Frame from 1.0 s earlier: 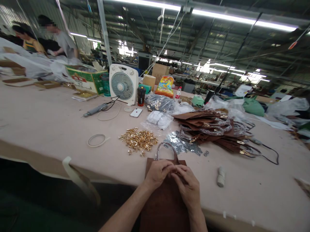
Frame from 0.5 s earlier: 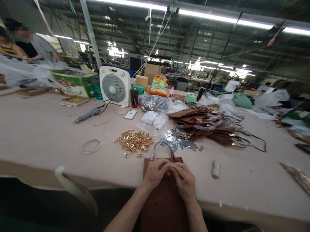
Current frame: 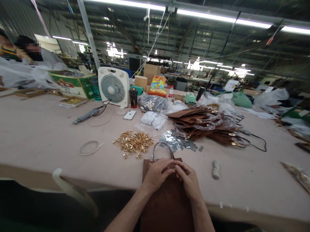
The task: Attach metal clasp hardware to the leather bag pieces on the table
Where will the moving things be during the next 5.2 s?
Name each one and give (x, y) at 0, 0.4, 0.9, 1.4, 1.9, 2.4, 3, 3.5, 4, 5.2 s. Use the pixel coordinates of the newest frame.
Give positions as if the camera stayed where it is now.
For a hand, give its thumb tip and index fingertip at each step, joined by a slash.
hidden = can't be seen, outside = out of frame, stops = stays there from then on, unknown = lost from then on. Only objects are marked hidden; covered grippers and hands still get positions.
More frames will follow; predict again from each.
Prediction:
small gold clasp: (175, 164) (175, 166) (192, 161) (190, 162) (185, 163) (179, 160) (181, 163) (183, 164) (180, 165) hidden
left hand: (174, 171)/(176, 162) (174, 173)/(176, 166) (170, 164)/(173, 156) (177, 161)/(177, 161) (175, 164)/(175, 159) (178, 149)/(180, 153) (180, 175)/(170, 159) (180, 175)/(170, 160) (181, 175)/(170, 160) (172, 147)/(173, 158)
right hand: (176, 167)/(173, 164) (176, 169)/(173, 166) (192, 164)/(190, 161) (191, 165)/(190, 163) (186, 164)/(184, 163) (180, 164)/(178, 162) (182, 164)/(181, 163) (183, 167)/(183, 165) (181, 168)/(181, 166) (203, 181)/(190, 178)

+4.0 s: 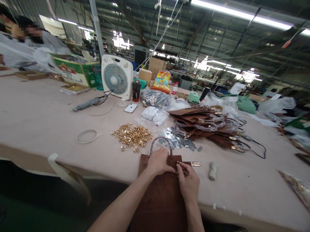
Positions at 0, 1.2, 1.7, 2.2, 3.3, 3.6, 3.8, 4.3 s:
brown leather bag panel with handle: (161, 194) (160, 191) (162, 189) (164, 188) (164, 186) (166, 181) (166, 179) (166, 176)
left hand: (177, 172)/(168, 157) (172, 144)/(172, 155) unknown
right hand: (178, 166)/(178, 164) (200, 180)/(187, 177) (207, 186)/(187, 168) (187, 170)/(191, 158) (177, 172)/(170, 162) (179, 168)/(174, 160) (192, 155)/(190, 151) (192, 143)/(190, 139)

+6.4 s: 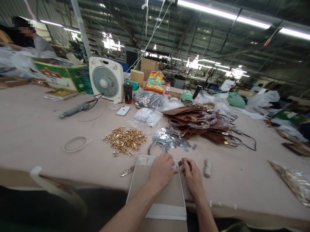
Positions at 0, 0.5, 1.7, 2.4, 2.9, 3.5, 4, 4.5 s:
brown leather bag panel with handle: (158, 193) (157, 193) (158, 194) (159, 187) (161, 184) (161, 181) (159, 187) (157, 193)
silver metal backing plate: (183, 161) (176, 164) (174, 165) stops
left hand: (178, 171)/(174, 166) (176, 168)/(174, 166) (179, 174)/(174, 164) (172, 172)/(175, 163) (162, 166)/(163, 161) (160, 164)/(161, 164) (160, 169)/(161, 160) (162, 170)/(160, 160)
right hand: (185, 161)/(183, 162) (179, 165)/(175, 162) (174, 163)/(173, 163) (175, 164)/(172, 164) (181, 160)/(177, 160) (191, 143)/(188, 141) (183, 144)/(183, 143) (188, 144)/(189, 142)

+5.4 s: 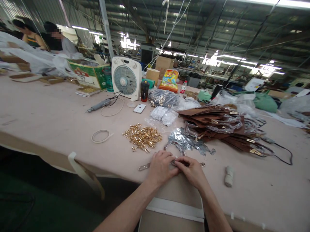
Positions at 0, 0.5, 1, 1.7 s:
left hand: (178, 168)/(177, 160) (173, 162)/(178, 159) stops

